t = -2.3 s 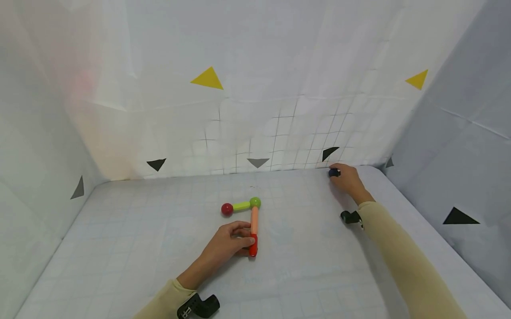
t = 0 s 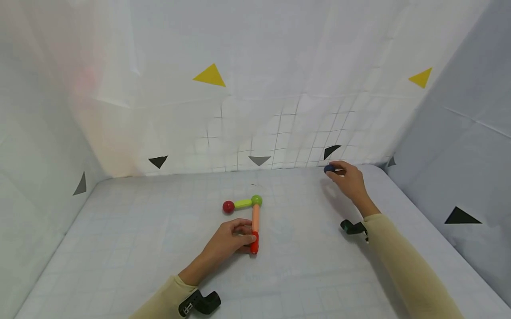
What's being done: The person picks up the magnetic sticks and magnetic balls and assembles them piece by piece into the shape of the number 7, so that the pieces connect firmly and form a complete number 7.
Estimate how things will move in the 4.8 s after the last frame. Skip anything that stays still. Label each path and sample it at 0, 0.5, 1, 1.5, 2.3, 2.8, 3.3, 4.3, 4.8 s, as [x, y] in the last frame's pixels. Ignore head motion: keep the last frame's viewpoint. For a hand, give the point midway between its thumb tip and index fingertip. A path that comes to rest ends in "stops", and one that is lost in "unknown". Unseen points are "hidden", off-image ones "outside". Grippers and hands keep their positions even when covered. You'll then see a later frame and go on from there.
dark blue magnetic ball: [329, 169] [324, 169] [320, 172] [312, 177] [300, 187] [294, 195] [284, 210] [270, 236] [262, 252]
right hand: [334, 168] [331, 168] [327, 170] [318, 176] [305, 188] [299, 196] [290, 211] [275, 237] [267, 253]

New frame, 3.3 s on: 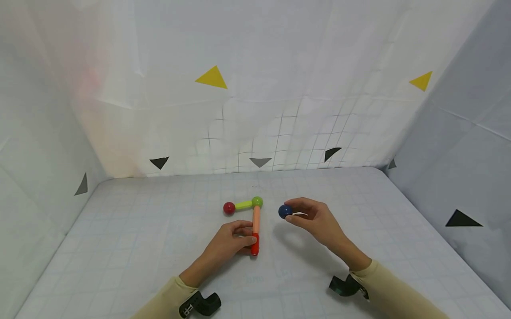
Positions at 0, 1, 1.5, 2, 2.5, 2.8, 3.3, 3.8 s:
dark blue magnetic ball: [285, 211] [270, 237] [263, 253] [258, 261] stops
right hand: [291, 213] [275, 238] [268, 254] [263, 262] [261, 263] stops

